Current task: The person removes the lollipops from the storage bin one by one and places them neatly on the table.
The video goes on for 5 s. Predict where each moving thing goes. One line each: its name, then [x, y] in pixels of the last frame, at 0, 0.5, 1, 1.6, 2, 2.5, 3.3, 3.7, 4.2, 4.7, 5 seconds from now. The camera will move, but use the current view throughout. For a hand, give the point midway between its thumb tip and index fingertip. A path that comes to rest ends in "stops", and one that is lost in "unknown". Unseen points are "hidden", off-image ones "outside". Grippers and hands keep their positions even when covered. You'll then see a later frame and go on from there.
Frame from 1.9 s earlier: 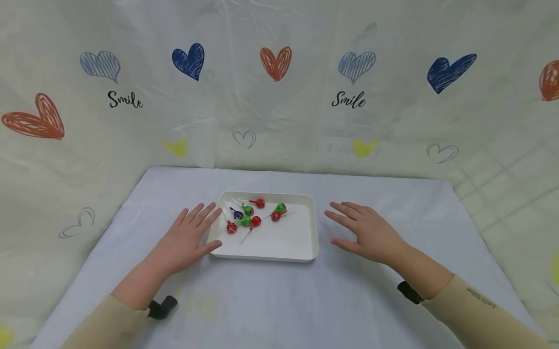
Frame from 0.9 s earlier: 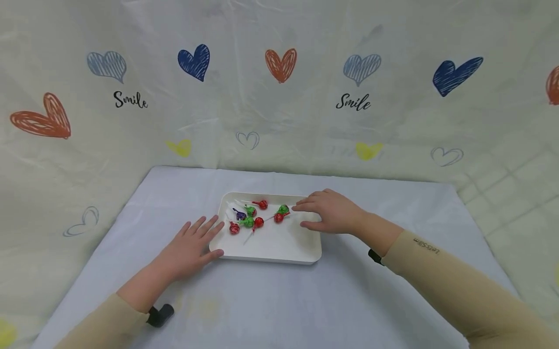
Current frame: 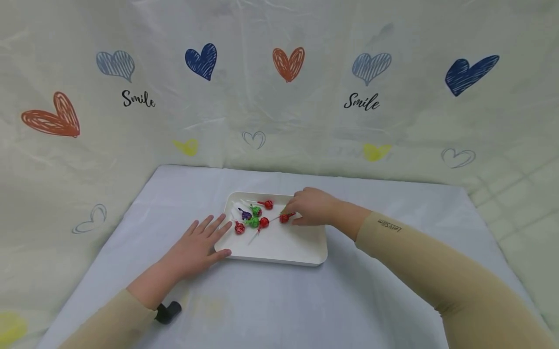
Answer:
red lollipop: [284, 219] [284, 219] [284, 219] [287, 223] [291, 225] [297, 216] [341, 212] [346, 217] [339, 228] stops
right hand: [295, 222] [288, 222] [290, 224] [293, 230] [295, 232] [301, 221] [346, 214] [352, 219] [343, 232] stops

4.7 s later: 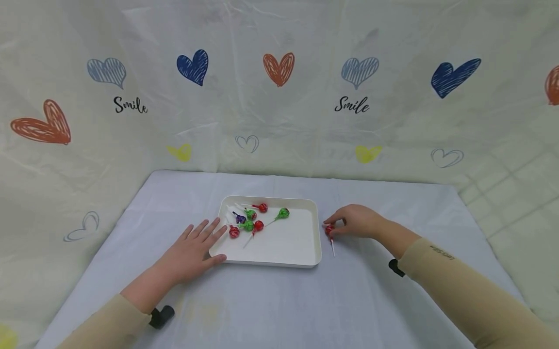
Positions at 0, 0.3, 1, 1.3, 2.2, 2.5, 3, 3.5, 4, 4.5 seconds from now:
right hand: [335, 232] [337, 232] [337, 234] [337, 234] [325, 215] [308, 213] [295, 217] [289, 215] [291, 218] [295, 223]

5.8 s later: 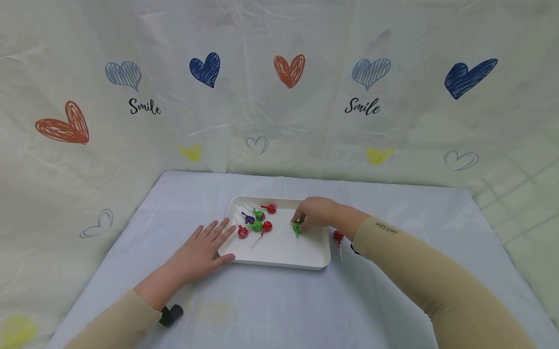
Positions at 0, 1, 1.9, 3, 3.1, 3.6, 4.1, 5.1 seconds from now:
green lollipop: [296, 226] [301, 222] [347, 228] [349, 236] [349, 236] [350, 236] [350, 236] hidden
right hand: [303, 229] [306, 223] [354, 229] [357, 237] [357, 237] [357, 231] [352, 224] [292, 220]

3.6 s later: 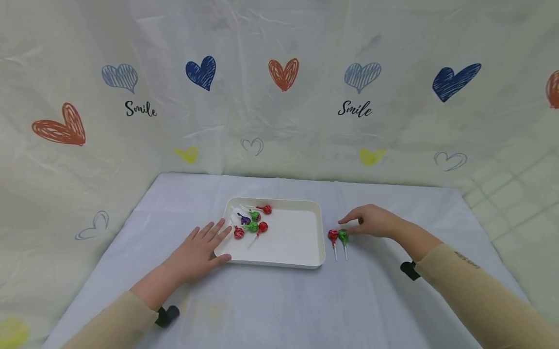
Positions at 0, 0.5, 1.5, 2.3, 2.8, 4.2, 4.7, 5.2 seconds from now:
red lollipop: [263, 227] [263, 227] [263, 227] [262, 227] [263, 227] [281, 235] stops
right hand: [351, 230] [346, 223] [287, 219] [268, 229] [269, 231] [286, 236] stops

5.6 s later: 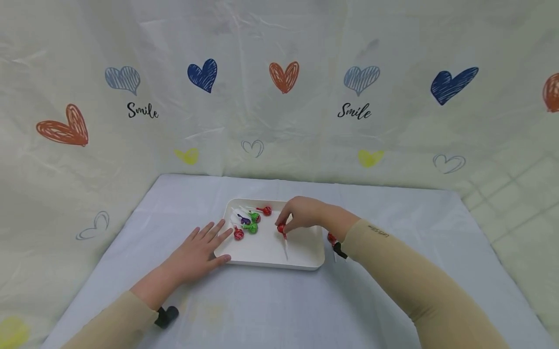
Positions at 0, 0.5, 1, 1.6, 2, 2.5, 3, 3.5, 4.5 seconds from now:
red lollipop: [281, 229] [301, 218] [335, 225] [358, 232] [354, 237] stops
right hand: [287, 231] [307, 221] [342, 228] [365, 234] [361, 237] [359, 238] [358, 230] [353, 226] [302, 220]

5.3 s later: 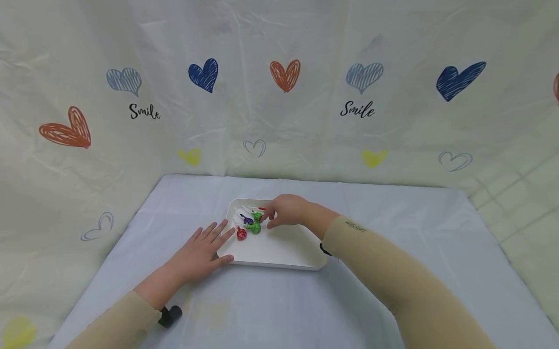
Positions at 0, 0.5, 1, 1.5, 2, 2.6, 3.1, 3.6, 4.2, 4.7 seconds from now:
green lollipop: [255, 228] [255, 227] [256, 229] [270, 230] [283, 234] [288, 237] stops
right hand: [272, 227] [263, 230] [264, 233] [276, 233] [290, 234] [291, 233] [293, 238] stops

